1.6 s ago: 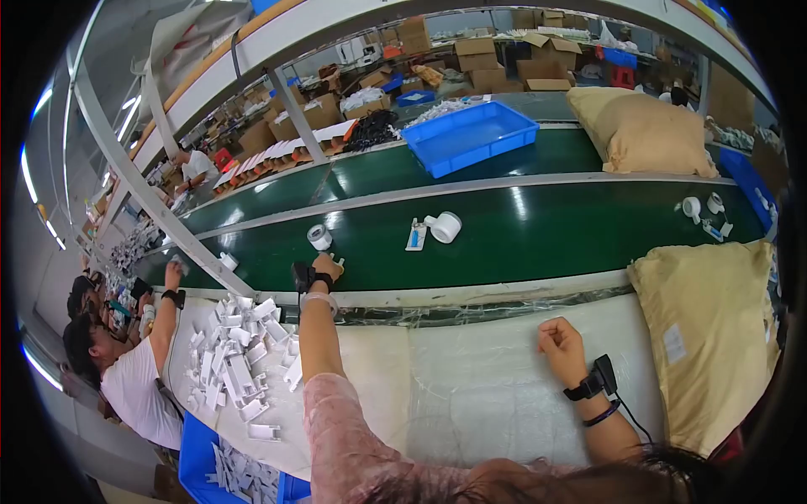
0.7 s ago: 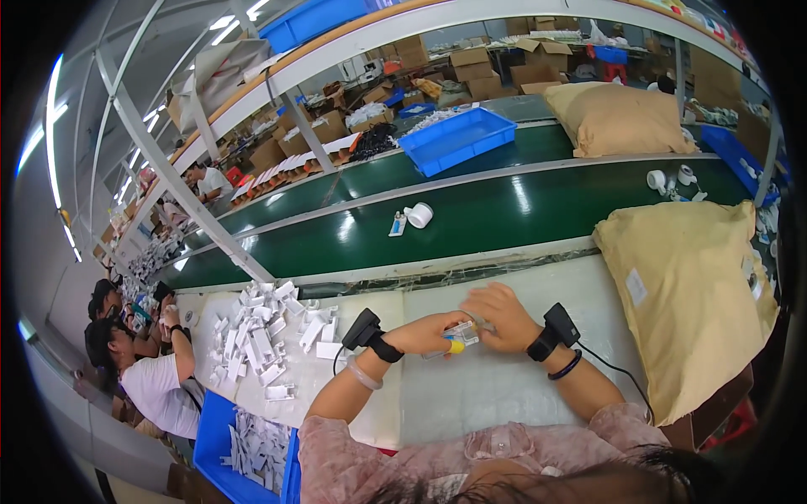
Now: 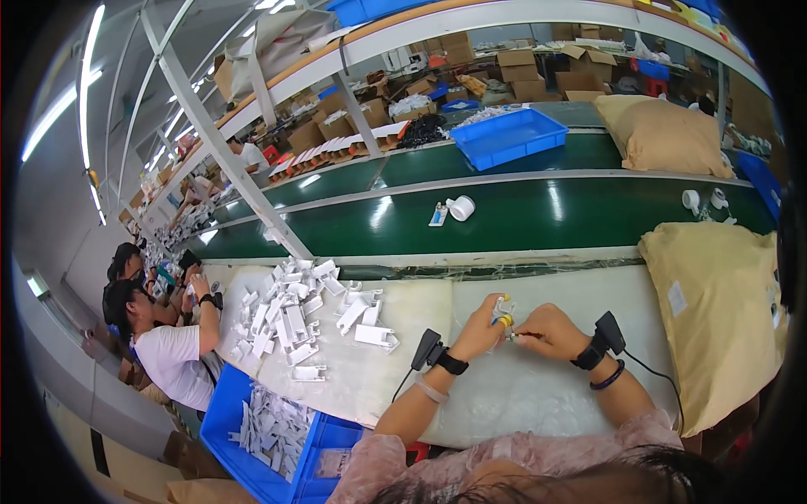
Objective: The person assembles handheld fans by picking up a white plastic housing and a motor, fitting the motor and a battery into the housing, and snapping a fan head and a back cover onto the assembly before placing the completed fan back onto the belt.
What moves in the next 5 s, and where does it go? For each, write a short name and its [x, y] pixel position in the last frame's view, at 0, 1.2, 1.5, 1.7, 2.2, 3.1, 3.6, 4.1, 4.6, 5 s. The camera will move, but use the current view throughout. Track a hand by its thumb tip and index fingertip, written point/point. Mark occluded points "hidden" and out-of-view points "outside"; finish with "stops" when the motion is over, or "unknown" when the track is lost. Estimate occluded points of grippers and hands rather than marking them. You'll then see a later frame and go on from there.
white handheld fan assembly with blue battery: [503, 316] [500, 330] [498, 334] [508, 328] [511, 312] [517, 281] [525, 282] stops
left hand: [505, 323]/[506, 302] [499, 321]/[511, 315] [497, 324]/[510, 318] [511, 313]/[518, 313] [510, 299]/[510, 296] [517, 300]/[523, 276] [525, 308]/[529, 283] stops
right hand: [522, 342]/[519, 339] [524, 311]/[525, 307] [520, 317]/[519, 312] [535, 306]/[533, 301] [544, 297]/[540, 288] [535, 298]/[533, 291] [539, 299]/[536, 291] stops

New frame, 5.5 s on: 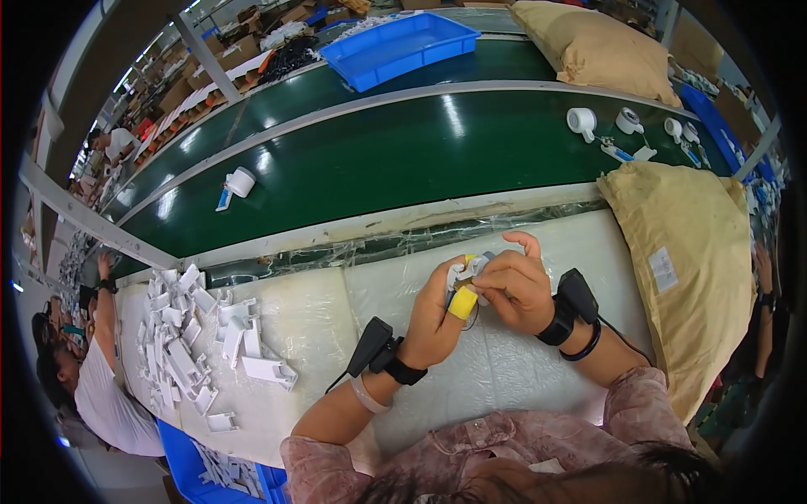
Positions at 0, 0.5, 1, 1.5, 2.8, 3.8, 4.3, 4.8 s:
white handheld fan assembly with blue battery: [464, 273] [462, 274] [479, 270] [461, 264] [333, 148] stops
white handheld fan assembly with blue battery: [593, 131] [593, 131] [593, 131] [593, 131] [479, 181] [462, 229] [471, 244] [470, 246]
left hand: [466, 291]/[467, 259] [461, 289]/[464, 262] [458, 282]/[466, 267] [448, 279]/[445, 265] [463, 236]/[446, 205] [447, 241]/[449, 221] [455, 245]/[464, 230] [450, 253]/[459, 222]
right hand: [479, 288]/[480, 284] [478, 288]/[477, 285] [474, 285]/[473, 279] [476, 289]/[474, 255] [505, 166]/[497, 166] [477, 262]/[476, 251] [488, 242]/[494, 234] [485, 251]/[485, 244]

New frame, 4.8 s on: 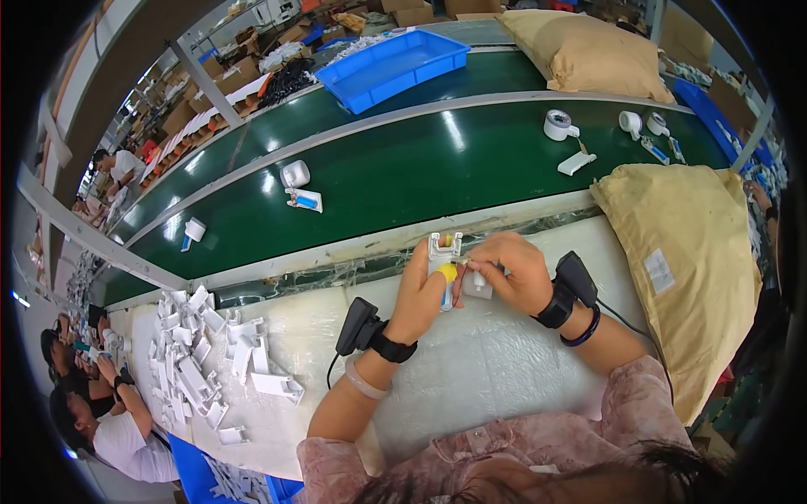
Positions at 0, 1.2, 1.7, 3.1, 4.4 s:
white handheld fan assembly with blue battery: [453, 265] [462, 263] [463, 262] [293, 184] [293, 184]
white handheld fan assembly with blue battery: [565, 137] [565, 137] [565, 137] [487, 241] [451, 257]
left hand: [443, 269]/[451, 239] [462, 282]/[463, 251] [462, 279]/[463, 253] [473, 283]/[457, 230] [438, 258]/[450, 243]
right hand: [477, 266]/[476, 259] [476, 272]/[476, 264] [476, 273]/[477, 264] [479, 261]/[476, 250] [479, 288]/[480, 279]

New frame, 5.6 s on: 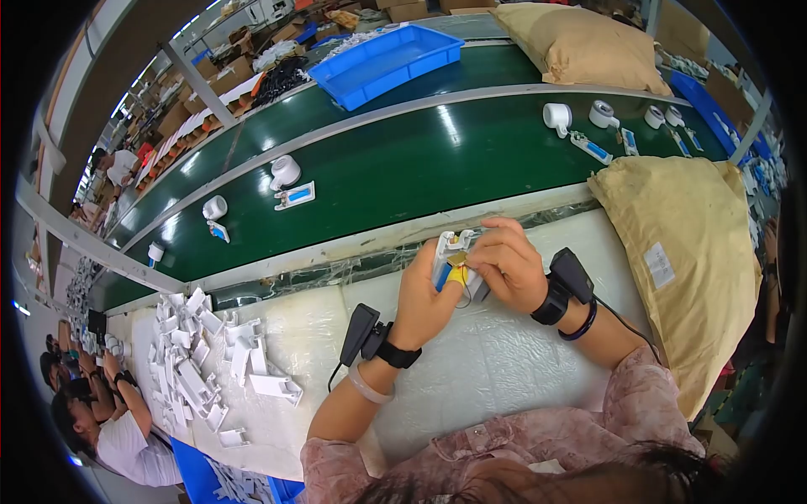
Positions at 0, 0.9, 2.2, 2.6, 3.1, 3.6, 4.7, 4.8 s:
white handheld fan assembly with blue battery: [456, 260] [458, 261] [455, 258] [312, 203] [261, 193] stops
white handheld fan assembly with blue battery: [570, 130] [570, 130] [570, 130] [570, 130] [496, 130] [431, 198] [417, 268] [409, 262]
left hand: [456, 277]/[456, 247] [459, 274]/[460, 247] [418, 237]/[437, 245] [339, 227]/[304, 208] [399, 245]/[394, 227] [440, 250]/[422, 213] [445, 253]/[456, 244] [433, 244]/[443, 235]
right hand: [473, 264]/[473, 259] [474, 265]/[473, 261] [461, 243]/[462, 234] [533, 157]/[525, 143] [522, 152]/[517, 139] [498, 158]/[486, 155] [482, 284]/[486, 275] [480, 280]/[481, 271]

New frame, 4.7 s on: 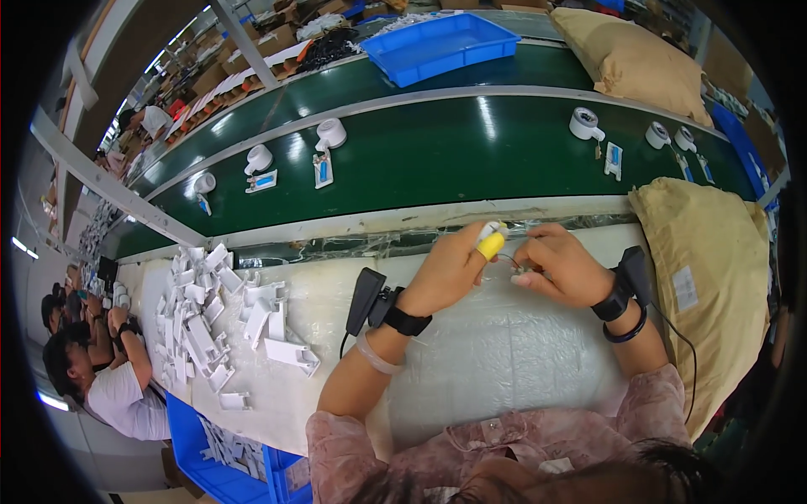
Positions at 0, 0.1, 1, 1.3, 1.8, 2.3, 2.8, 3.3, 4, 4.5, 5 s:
white handheld fan assembly with blue battery: [497, 243] [491, 235] [523, 240] [526, 244] [528, 243] [527, 243] [527, 245] [485, 231] [378, 168] stops
white handheld fan assembly with blue battery: [595, 137] [595, 137] [595, 137] [595, 137] [595, 137] [595, 137] [595, 137] [595, 137] [520, 140] [527, 247] [519, 241]
left hand: [491, 240]/[500, 234] [480, 229]/[490, 222] [497, 261]/[501, 235] [501, 269]/[506, 237] [500, 271]/[503, 237] [509, 268]/[505, 239] [505, 266]/[503, 238] [453, 211]/[465, 210] [449, 222]/[453, 201] [521, 276]/[492, 207] [504, 254]/[477, 203]
right hand: [521, 277]/[526, 269] [520, 273]/[522, 264] [524, 258]/[524, 251] [523, 260]/[523, 254] [522, 261]/[523, 253] [521, 261]/[523, 252] [522, 262]/[523, 254] [524, 232]/[523, 207] [529, 154]/[525, 146] [520, 234]/[524, 226] [521, 244]/[529, 229]

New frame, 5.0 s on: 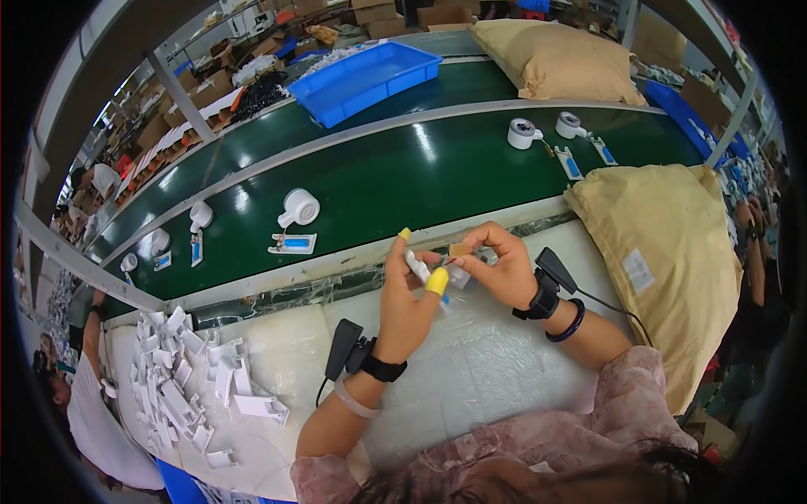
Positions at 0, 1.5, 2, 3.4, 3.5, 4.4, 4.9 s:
white handheld fan assembly with blue battery: [436, 273] [433, 276] [443, 275] [447, 277] [447, 278] [361, 216] [328, 166]
left hand: [444, 278]/[409, 234] [431, 276]/[440, 262] [436, 293]/[442, 254] [450, 289]/[445, 260] [449, 289]/[446, 260] [325, 236]/[336, 222] [387, 255]/[397, 247]
right hand: [459, 265]/[465, 250] [460, 274]/[462, 270] [460, 280]/[463, 275] [461, 283]/[461, 278] [461, 283]/[461, 278] [467, 241]/[464, 215] [470, 164]/[457, 158]

